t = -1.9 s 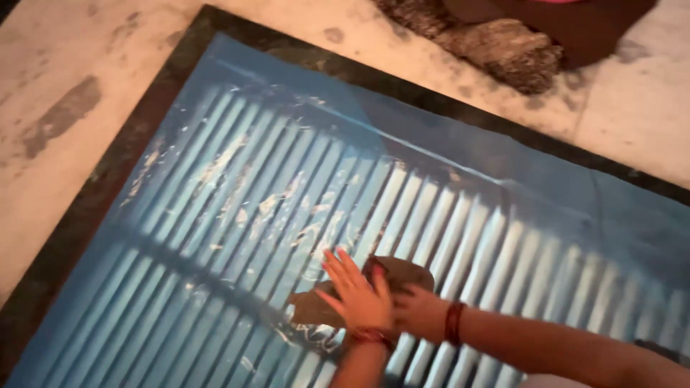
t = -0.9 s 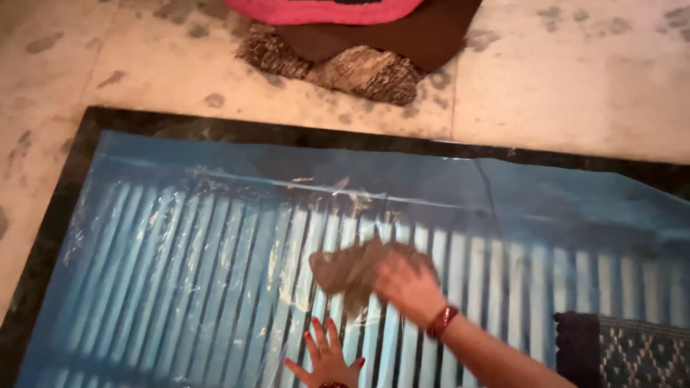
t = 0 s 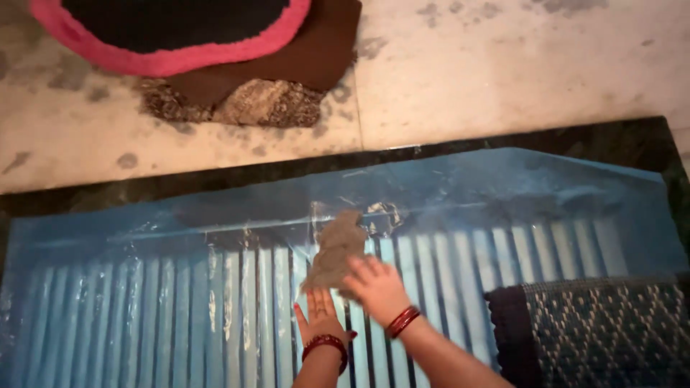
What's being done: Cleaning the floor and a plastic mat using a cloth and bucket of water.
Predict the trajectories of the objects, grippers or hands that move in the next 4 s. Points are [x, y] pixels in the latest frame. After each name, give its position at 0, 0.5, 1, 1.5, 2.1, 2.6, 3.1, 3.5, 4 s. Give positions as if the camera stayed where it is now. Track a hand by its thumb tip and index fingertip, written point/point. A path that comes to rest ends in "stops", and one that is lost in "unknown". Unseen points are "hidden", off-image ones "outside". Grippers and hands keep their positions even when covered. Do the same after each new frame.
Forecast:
grey-brown cleaning cloth: [339, 248] [533, 177] [438, 209] [555, 199] [516, 250] [539, 236] [613, 252] [554, 249] outside
left hand: [356, 334]/[324, 290] [355, 325]/[321, 276] [414, 271]/[390, 225] [419, 267]/[390, 224] [421, 268]/[392, 225] [416, 264]/[391, 228] [415, 268]/[392, 230] stops
right hand: [363, 289]/[353, 274] [538, 213]/[538, 188] [441, 203]/[442, 185] [646, 204]/[639, 202] [485, 214]/[529, 205] [549, 214]/[570, 198] [672, 256]/outside [604, 242]/[624, 261] outside

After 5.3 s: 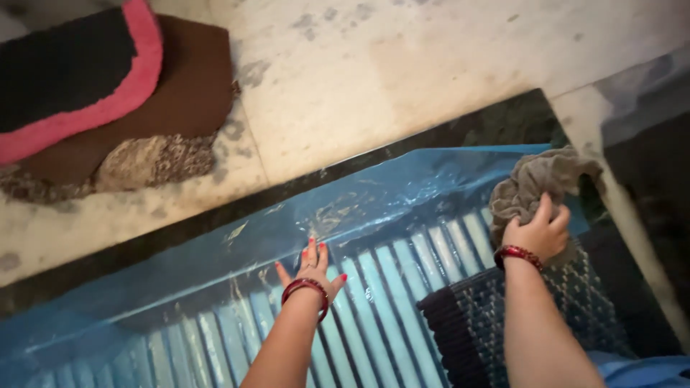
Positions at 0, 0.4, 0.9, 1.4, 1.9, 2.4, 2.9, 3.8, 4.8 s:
grey-brown cleaning cloth: [534, 192] [368, 276] [282, 273] [230, 265] [257, 346] [255, 327] outside hidden outside
left hand: [344, 277]/[321, 243] [323, 267]/[318, 234] outside/[237, 374] outside/[255, 385] outside/[268, 363] outside/[262, 357] outside unknown
right hand: [516, 217]/[542, 194] [352, 335]/[343, 306] [311, 320]/[292, 313] [260, 270]/[243, 270] [290, 369]/outside [271, 376]/[264, 379] outside unknown

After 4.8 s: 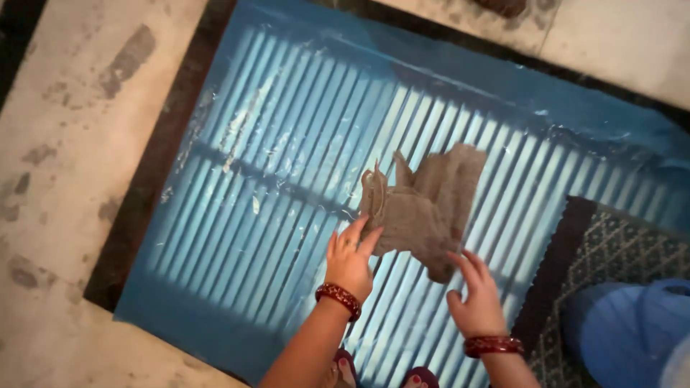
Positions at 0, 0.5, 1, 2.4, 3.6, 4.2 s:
grey-brown cleaning cloth: [426, 210] [421, 184] [373, 254] [513, 187] [474, 249] [470, 232]
left hand: [365, 263]/[383, 239] [354, 254]/[356, 229] [343, 281]/[335, 255] [382, 252]/[391, 222] [405, 252]/[417, 223] [390, 238]/[403, 217]
right hand: [455, 287]/[455, 253] [394, 198]/[412, 161] [365, 291]/[354, 271] [500, 215]/[509, 202] [460, 278]/[478, 263] [453, 265]/[473, 245]

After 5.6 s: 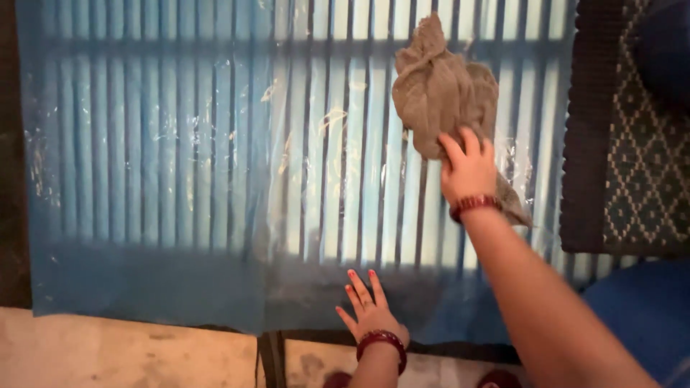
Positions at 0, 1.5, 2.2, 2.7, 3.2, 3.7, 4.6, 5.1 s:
grey-brown cleaning cloth: [444, 102] [294, 151] [427, 291] [418, 379] outside hidden outside outside
left hand: [387, 325]/[366, 267] [268, 318]/[244, 306] [285, 314]/[252, 302] outside/[250, 375] outside outside outside outside
right hand: [438, 173]/[435, 138] [305, 225]/[290, 183] [461, 343]/[446, 313] outside outside unknown

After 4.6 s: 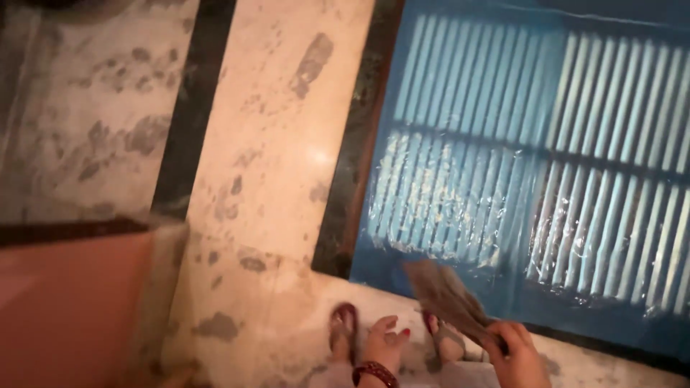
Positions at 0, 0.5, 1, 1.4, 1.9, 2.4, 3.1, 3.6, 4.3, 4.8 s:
grey-brown cleaning cloth: [447, 300] [600, 247] [507, 202] [536, 186] [455, 189] [406, 161] [391, 192] [380, 191] [360, 292] outside
left hand: [408, 329]/[396, 315] [430, 289]/[425, 280] [424, 258]/[421, 253] [381, 222]/[372, 214] [375, 215]/[365, 213] [360, 209]/[359, 204] [359, 203]/[358, 197] [354, 211]/[351, 206] [343, 290]/[334, 293] outside
right hand: [488, 336]/[493, 328] [631, 289]/[637, 288] [465, 233]/[476, 224] [511, 186]/[542, 177] [420, 211]/[429, 187] [402, 166]/[400, 155] [366, 219]/[373, 200] [382, 217]/[379, 195] [368, 307]/[378, 290] outside

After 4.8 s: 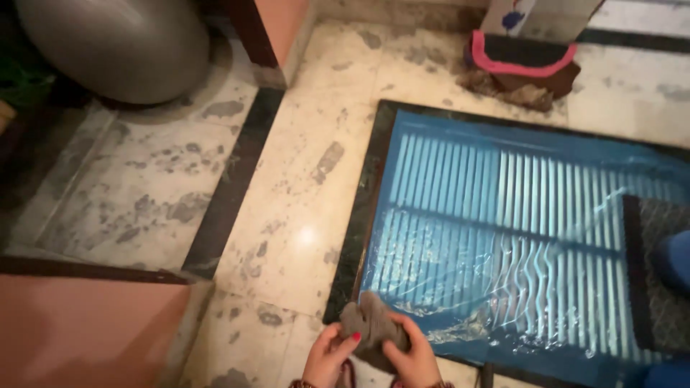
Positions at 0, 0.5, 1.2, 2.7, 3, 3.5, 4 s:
grey-brown cleaning cloth: [372, 329] [334, 345] [338, 236] [362, 143] [357, 160] [339, 207] [366, 290]
left hand: [354, 338]/[356, 328] [301, 340]/[297, 319] [189, 261]/[196, 242] [350, 58]/[360, 61] [352, 92]/[360, 96] [359, 159]/[365, 162] [402, 203]/[407, 207]
right hand: [384, 345]/[387, 318] [364, 345]/[368, 309] [349, 223]/[372, 207] [371, 147]/[385, 161] [363, 164]/[373, 180] [340, 213]/[341, 230] [361, 304]/[352, 313]

